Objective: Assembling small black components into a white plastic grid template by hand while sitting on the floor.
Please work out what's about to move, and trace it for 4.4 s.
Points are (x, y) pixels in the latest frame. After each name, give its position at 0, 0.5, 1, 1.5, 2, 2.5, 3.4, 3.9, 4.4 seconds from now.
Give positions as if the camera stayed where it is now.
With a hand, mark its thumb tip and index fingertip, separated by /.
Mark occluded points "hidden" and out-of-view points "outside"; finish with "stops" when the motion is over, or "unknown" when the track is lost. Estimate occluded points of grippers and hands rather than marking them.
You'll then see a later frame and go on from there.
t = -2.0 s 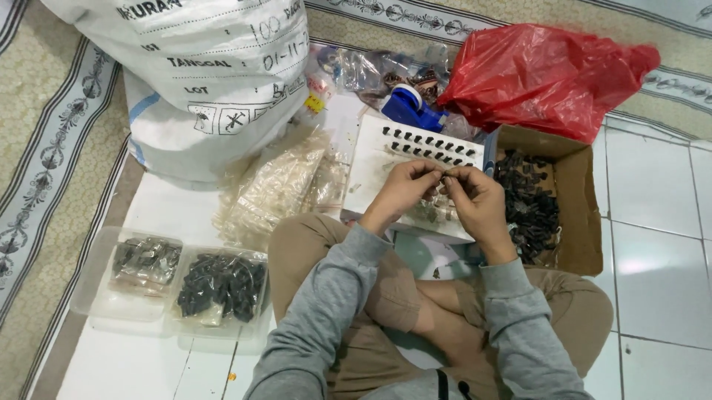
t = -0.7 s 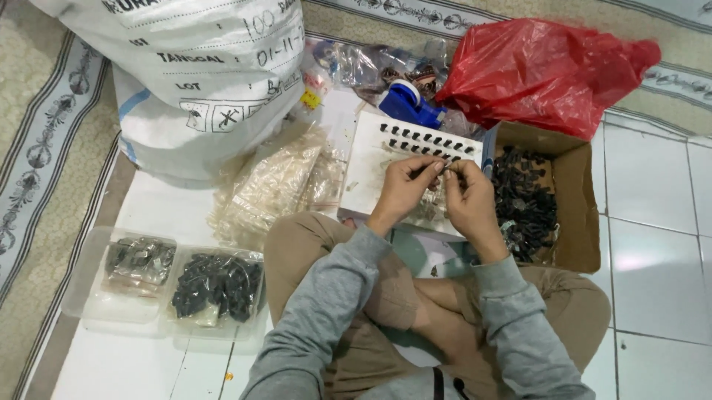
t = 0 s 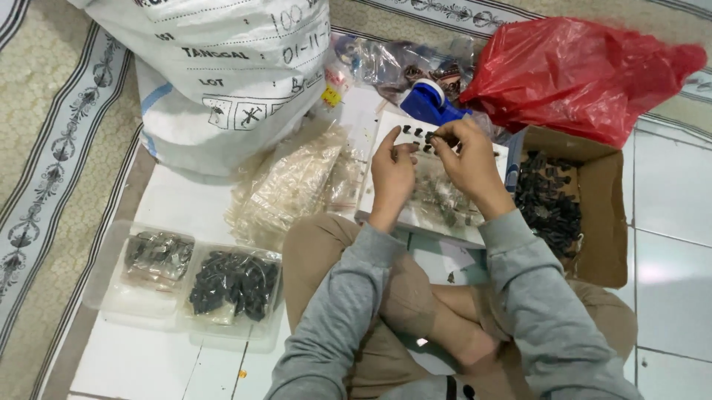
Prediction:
small black plastic component: (429, 139) (402, 144) (401, 145) (409, 146) stops
left hand: (402, 147)/(399, 132) (401, 176)/(391, 144) (402, 177)/(394, 148) (405, 170)/(392, 148) (420, 193)/(406, 168) (451, 253)/(448, 235) (437, 299)/(418, 302) (476, 291)/(457, 283) (545, 243)/(554, 233)
right hand: (435, 141)/(437, 137) (404, 144)/(406, 139) (401, 147)/(406, 141) (412, 159)/(415, 151) (439, 255)/(439, 250) (434, 278)/(430, 281) (461, 304)/(464, 313) (521, 256)/(516, 252) (557, 247)/(550, 240)

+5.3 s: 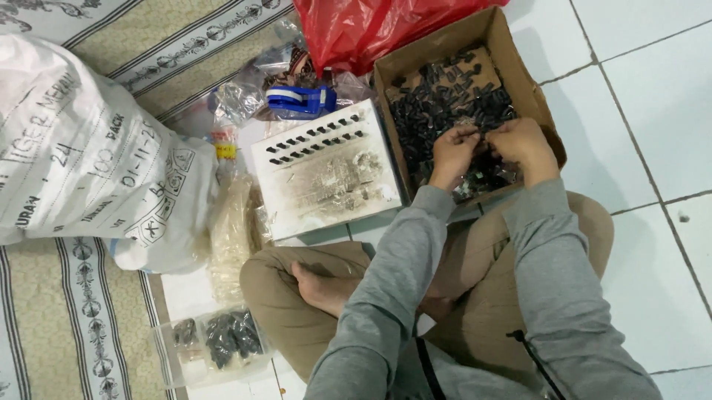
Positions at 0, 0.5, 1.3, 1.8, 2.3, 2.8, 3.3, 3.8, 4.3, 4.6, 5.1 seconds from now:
small black plastic component: hidden hidden (360, 166) (371, 160) (367, 163) (366, 165) (363, 147) stops
left hand: (478, 137)/(476, 131) (473, 152)/(473, 142) (349, 177)/(352, 168) (351, 170)/(356, 163) (348, 169)/(353, 162) (352, 172)/(354, 163) (342, 177)/(339, 160) (349, 179)/(343, 158) (353, 179)/(346, 161) (352, 182)/(344, 161) (378, 192)/(380, 184)
right hand: (489, 138)/(497, 142) (487, 144)/(492, 150) (364, 170)/(359, 167) (369, 160)/(367, 161) (363, 166)/(361, 169) (360, 167)/(356, 170) (357, 152)/(353, 148) (352, 156)/(350, 150) (354, 160)/(350, 151) (355, 160)/(349, 149) (405, 161)/(405, 147)

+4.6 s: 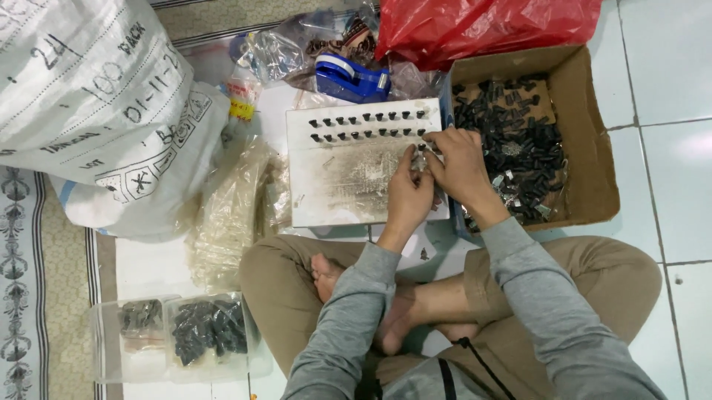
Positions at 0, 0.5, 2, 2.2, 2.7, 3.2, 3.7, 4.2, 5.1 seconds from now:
left hand: (425, 174)/(414, 151) (466, 189)/(472, 181) (516, 165)/(518, 161) (517, 164)/(518, 160) (519, 162)/(516, 161) (522, 161)/(524, 157) (520, 148)/(528, 140) (521, 147)/(529, 137) (444, 184)/(446, 174)
right hand: (428, 153)/(424, 140) (486, 165)/(485, 152) (528, 160)/(524, 160) (532, 158)/(527, 159) (534, 161)/(532, 161) (534, 173)/(532, 168) (508, 190)/(509, 197) (509, 183)/(507, 191) (482, 169)/(477, 167)

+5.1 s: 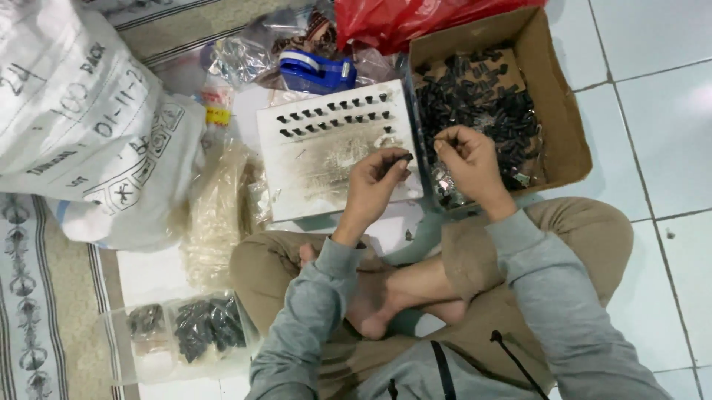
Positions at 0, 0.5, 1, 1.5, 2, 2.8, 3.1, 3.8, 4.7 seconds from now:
small black plastic component: (407, 158) (394, 162) (399, 161) (401, 163) (392, 157) (380, 132) (393, 133) stops
left hand: (404, 163)/(406, 153) (389, 169)/(390, 160) (392, 168)/(394, 160) (394, 166)/(398, 157) (388, 163)/(388, 152) (385, 166)/(373, 140) (383, 167)/(368, 142) (445, 179)/(456, 171) (477, 149)/(478, 149)
right hand: (440, 145)/(435, 144) (415, 157)/(411, 161) (409, 159)/(403, 163) (410, 162)/(403, 164) (397, 160)/(393, 155) (379, 134)/(379, 132) (385, 139)/(380, 126) (495, 162)/(497, 149) (511, 154)/(507, 161)

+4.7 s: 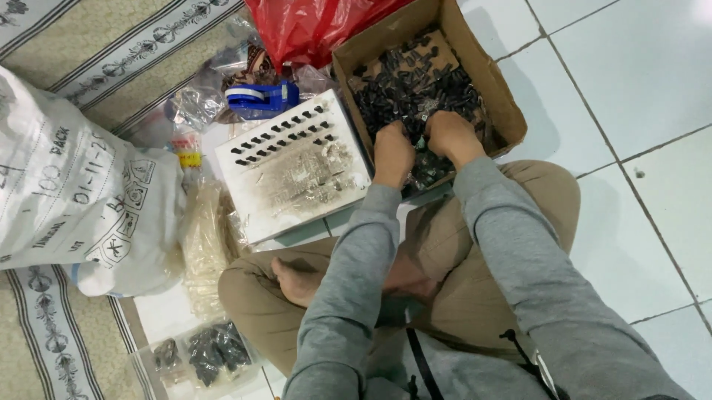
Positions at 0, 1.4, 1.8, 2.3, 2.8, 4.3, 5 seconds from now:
small black plastic component: hidden (359, 152) (333, 170) (343, 172) (346, 172) (337, 141) (338, 134)
left hand: (402, 137)/(404, 137) (348, 162)/(349, 154) (312, 186)/(310, 176) (316, 183)/(311, 171) (321, 183)/(317, 177) (311, 186)/(298, 159) (320, 187)/(306, 158)
right hand: (435, 134)/(436, 141) (383, 133)/(380, 130) (336, 170)/(333, 171) (326, 177)/(325, 180) (326, 179)/(326, 181) (306, 159)/(304, 155) (310, 151)/(306, 147)

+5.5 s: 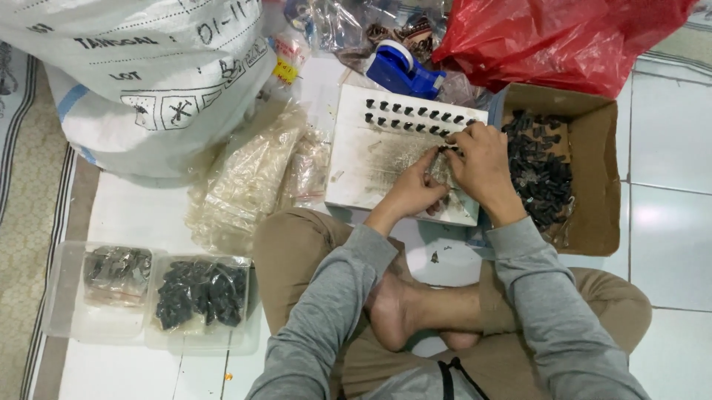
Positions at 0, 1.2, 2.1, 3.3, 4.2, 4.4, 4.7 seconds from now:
small black plastic component: hidden hidden hidden (497, 200) (470, 205) stops
left hand: (443, 190)/(434, 155) (524, 208)/(521, 203) (527, 208)/(526, 200) (491, 207)/(496, 200) (457, 208)/(459, 201) stops
right hand: (448, 152)/(448, 144) (536, 216)/(527, 206) (535, 205)/(531, 202) (535, 209)/(530, 199) (483, 209)/(481, 203) stops

